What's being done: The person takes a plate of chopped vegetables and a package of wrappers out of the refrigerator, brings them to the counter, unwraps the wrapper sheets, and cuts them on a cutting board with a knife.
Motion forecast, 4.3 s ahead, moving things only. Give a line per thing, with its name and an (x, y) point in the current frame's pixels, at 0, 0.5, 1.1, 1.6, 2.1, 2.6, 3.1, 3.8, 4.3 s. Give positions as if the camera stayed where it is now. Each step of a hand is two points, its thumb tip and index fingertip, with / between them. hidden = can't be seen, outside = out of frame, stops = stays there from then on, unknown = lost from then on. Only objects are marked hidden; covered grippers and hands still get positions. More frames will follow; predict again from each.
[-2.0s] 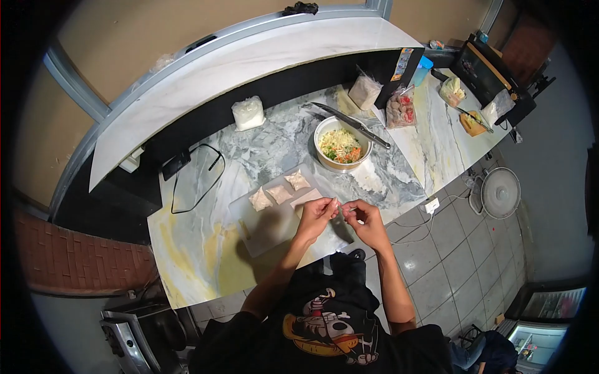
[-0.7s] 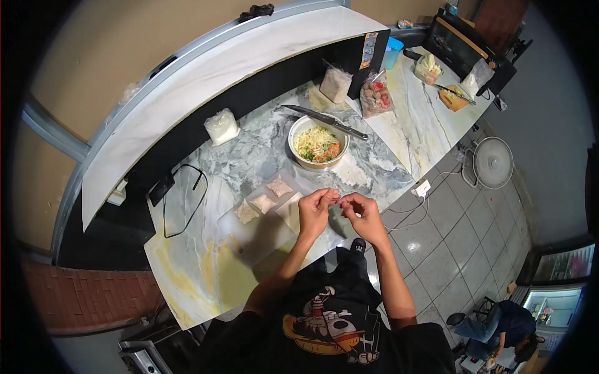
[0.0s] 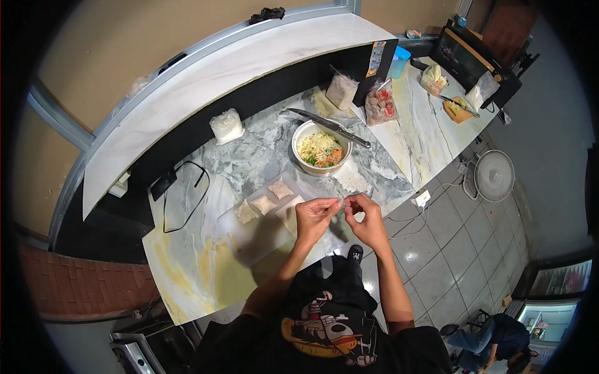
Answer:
stack of wrapper sheets: (289, 214) (289, 214) (298, 215) (300, 214) (299, 215) (302, 222) (294, 223) stops
long kitchen knife: (331, 125) (331, 125) (331, 125) (331, 125) (331, 125) (331, 125) (329, 124) (345, 134) (310, 221)
left hand: (339, 204)/(337, 199) (333, 208)/(335, 206) (306, 232)/(299, 220) (302, 228)/(287, 212) (296, 221)/(279, 207) (292, 219)/(286, 216) (283, 214)/(283, 210) (286, 213)/(289, 206) (302, 234)/(303, 211)
right hand: (347, 211)/(346, 201) (336, 216)/(337, 210) (353, 141)/(360, 128) (325, 224)/(325, 216) (312, 220)/(323, 215) (313, 224)/(320, 225) (356, 149)/(363, 138) (346, 169)/(348, 171) (303, 245)/(306, 249)

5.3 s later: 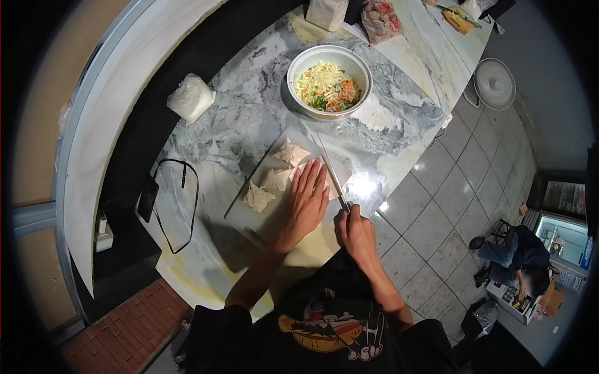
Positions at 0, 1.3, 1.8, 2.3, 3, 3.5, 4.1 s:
long kitchen knife: (336, 185) (330, 183) (330, 184) (331, 184) (331, 184) (328, 181) (326, 178)
right hand: (344, 214)/(351, 215) (339, 215)/(348, 217) (340, 215)/(349, 216) (340, 215)/(348, 215) (340, 211)/(350, 213) (338, 206)/(349, 209) (336, 200)/(346, 204)

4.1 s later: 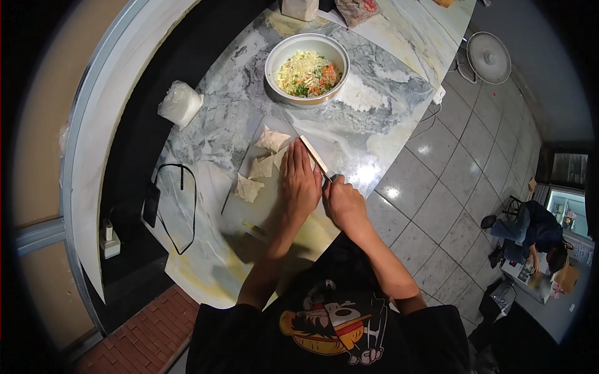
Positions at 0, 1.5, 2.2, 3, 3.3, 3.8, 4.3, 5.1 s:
long kitchen knife: (316, 164) (314, 161) (317, 164) (313, 160) (312, 160) (314, 156) (321, 155) (318, 140)
right hand: (328, 184)/(339, 188) (325, 179)/(335, 182) (330, 189)/(340, 191) (327, 186)/(336, 187) (326, 186)/(336, 186) (324, 177)/(333, 179) (329, 175)/(335, 175) (328, 168)/(336, 165)

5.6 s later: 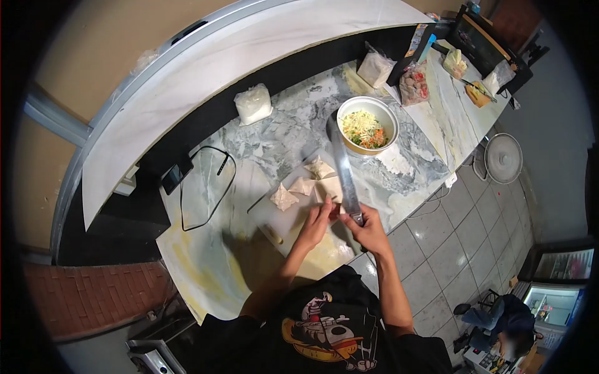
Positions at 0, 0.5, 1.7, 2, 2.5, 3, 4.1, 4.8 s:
long kitchen knife: (347, 185) (345, 201) stops
thin strip of wrapper dough: (341, 208) (296, 212) (309, 203) stops
left hand: (332, 202)/(337, 206) (297, 222)/(293, 221) (336, 207)/(335, 192) (342, 203)/(339, 182) stops
right hand: (342, 216)/(341, 211) (343, 221)/(342, 225) (349, 233)/(359, 203) (345, 237)/(355, 204) (345, 234)/(352, 205) (346, 235)/(352, 204) (352, 235)/(354, 199) (352, 239)/(354, 203)

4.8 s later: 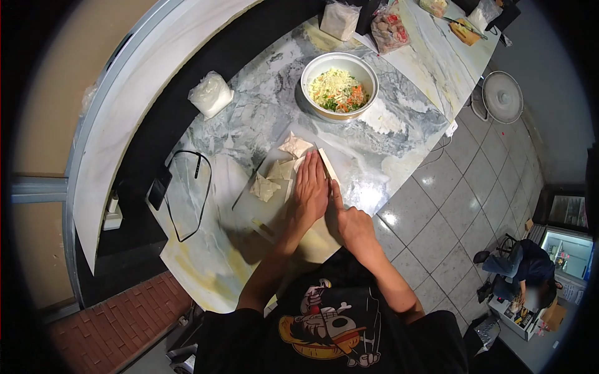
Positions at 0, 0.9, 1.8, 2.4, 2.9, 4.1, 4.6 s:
long kitchen knife: (328, 177) (331, 181) (328, 173) (328, 169) (328, 167) (363, 174) (363, 174)
thin strip of wrapper dough: (328, 165) (328, 165) (328, 165) (328, 165) (328, 165) (328, 165) (336, 183)
left hand: (326, 180)/(317, 155) (328, 180)/(318, 155) (326, 180)/(317, 155) (327, 180)/(316, 155) (327, 181)/(316, 156) (332, 161)/(325, 143) (330, 165)/(326, 164)
right hand: (346, 219)/(340, 179) (347, 225)/(343, 186) (337, 205)/(335, 171) unknown

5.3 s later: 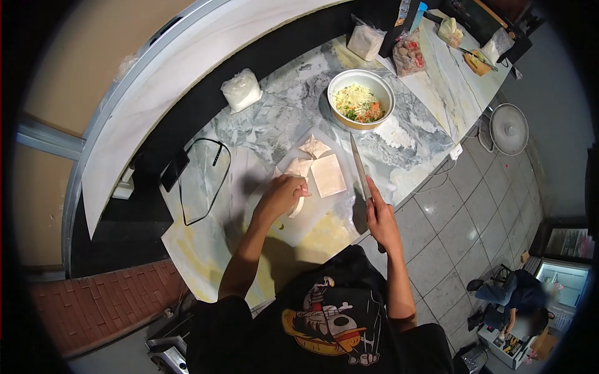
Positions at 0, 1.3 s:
left hand: (305, 194)/(305, 191) (339, 182)/(332, 156)
right hand: (370, 203)/(371, 177) (362, 214)/(365, 182)

